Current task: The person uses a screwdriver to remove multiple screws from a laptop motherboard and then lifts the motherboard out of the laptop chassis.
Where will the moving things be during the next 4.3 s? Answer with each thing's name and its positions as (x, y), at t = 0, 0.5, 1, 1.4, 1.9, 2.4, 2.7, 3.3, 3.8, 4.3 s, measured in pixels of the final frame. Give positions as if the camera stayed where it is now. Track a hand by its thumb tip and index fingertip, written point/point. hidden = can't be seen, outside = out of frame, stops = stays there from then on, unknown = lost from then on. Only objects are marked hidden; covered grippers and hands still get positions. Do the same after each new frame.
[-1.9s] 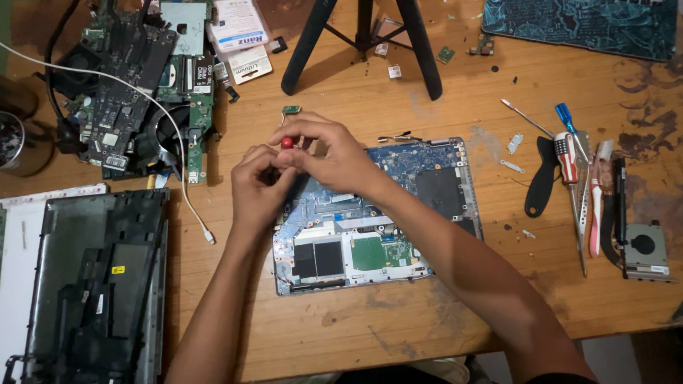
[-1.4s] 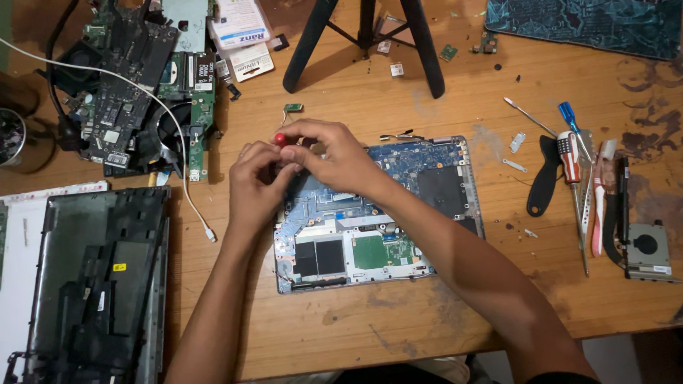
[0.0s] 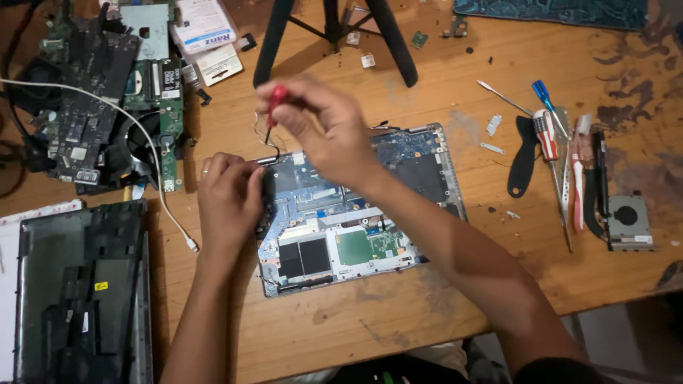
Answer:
red-handled screwdriver: (274, 109) (574, 58) (609, 68) (624, 68) (579, 74) (454, 140) (451, 142) (453, 134) (440, 155) (430, 233)
blue laptop motherboard: (326, 190) (326, 190) (326, 190) (326, 190) (326, 190) (326, 190) (326, 190) (326, 190) (326, 190) (339, 175)
left hand: (259, 170)/(256, 169) (328, 154)/(325, 154) (484, 90)/(478, 89) (483, 93)/(475, 91) (332, 88)/(330, 86) (244, 172)/(237, 163) (251, 177)/(226, 153) (289, 228)/(258, 178) (258, 194)/(242, 172) (255, 188)/(237, 165)
right hand: (273, 115)/(259, 94) (598, 42)/(594, 36) (614, 62)/(625, 50) (649, 57)/(646, 47) (583, 80)/(575, 79) (454, 146)/(456, 142) (450, 149)/(452, 140) (451, 144)/(457, 132) (438, 164)/(427, 160) (421, 215)/(424, 225)

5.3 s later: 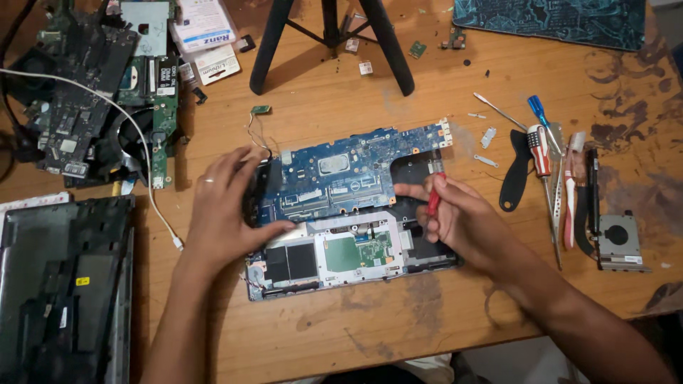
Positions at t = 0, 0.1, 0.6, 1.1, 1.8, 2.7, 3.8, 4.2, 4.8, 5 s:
red-handled screwdriver: (433, 203) (435, 202) (415, 216) (401, 208) (409, 209) (637, 129) (565, 141) stops
blue laptop motherboard: (336, 174) (335, 174) (339, 175) (341, 177) (343, 179) (232, 150) (299, 162) (304, 169) (394, 202) (403, 204)
left hand: (294, 227)/(259, 152) (293, 236)/(260, 151) (180, 173)/(157, 136) (214, 179)/(201, 141) (315, 230)/(299, 159) (224, 256)/(241, 151) (224, 204)/(322, 181) (242, 228)/(325, 184) (379, 287)/(309, 200) (331, 244)/(295, 201)
right hand: (437, 177)/(433, 196) (440, 176)/(434, 193) (422, 185)/(415, 195) (411, 183)/(397, 189) (419, 186)/(406, 190) (618, 131)/(623, 123) (477, 171)/(485, 147) (419, 213)/(420, 201) (399, 236)/(390, 221) (400, 229)/(387, 222)

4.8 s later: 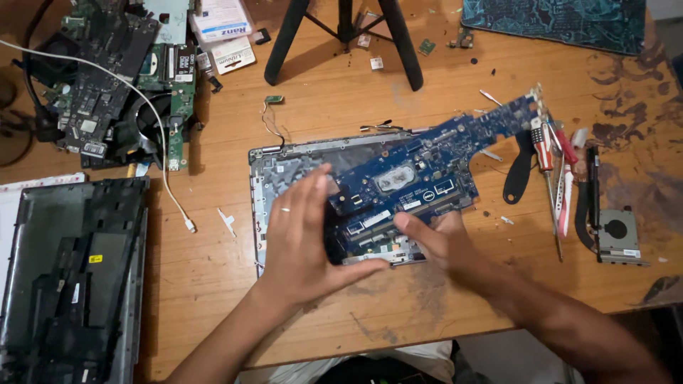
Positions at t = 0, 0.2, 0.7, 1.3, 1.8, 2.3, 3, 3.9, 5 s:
blue laptop motherboard: (400, 187) (409, 188) (409, 213) (403, 204) (354, 157) (304, 133) (279, 118) (315, 135) (355, 148)
silver perforated tweezers: (560, 194) (560, 194) (560, 194) (560, 194) (560, 194) (560, 194) (560, 194) outside (646, 140)
left hand: (384, 265)/(322, 175) (339, 222)/(308, 179) (322, 232)/(325, 223) (324, 238)/(317, 190) (256, 191)/(257, 169) (225, 178)/(234, 153) (203, 172)/(211, 142) (234, 176)/(239, 148) (276, 171)/(284, 159)
right hand: (403, 223)/(394, 211) (405, 216)/(392, 210) (414, 215)/(399, 202) (409, 216)/(405, 204) (398, 214)/(383, 209) (602, 145)/(606, 148) (575, 164)/(585, 167) outside (610, 147)/(622, 99)

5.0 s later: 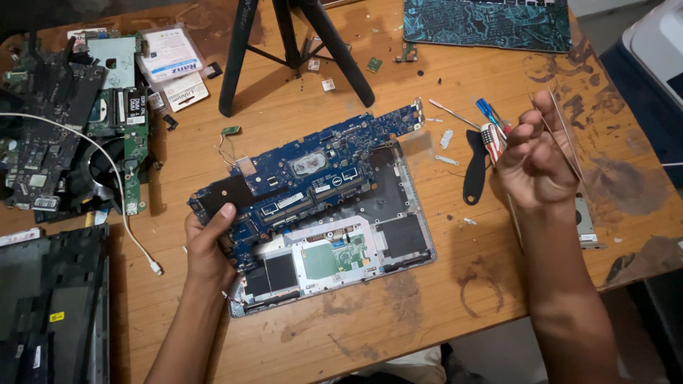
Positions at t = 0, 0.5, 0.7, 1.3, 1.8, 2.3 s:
blue laptop motherboard: (309, 173) (316, 177) (324, 184) (336, 207) (333, 209) (317, 212)
silver perforated tweezers: (566, 139) (555, 126) (545, 123) (397, 131) (339, 102) (288, 124)
left hand: (231, 206)/(239, 193) (237, 209)/(243, 193) (240, 214)/(249, 197) (253, 223)/(263, 209) (254, 226)/(263, 208) (254, 234)/(265, 217)
right hand: (540, 147)/(543, 103) (519, 113)/(496, 107) (510, 110)/(494, 106) (353, 150)/(344, 145) (299, 141)/(297, 137) (265, 165)/(266, 164)

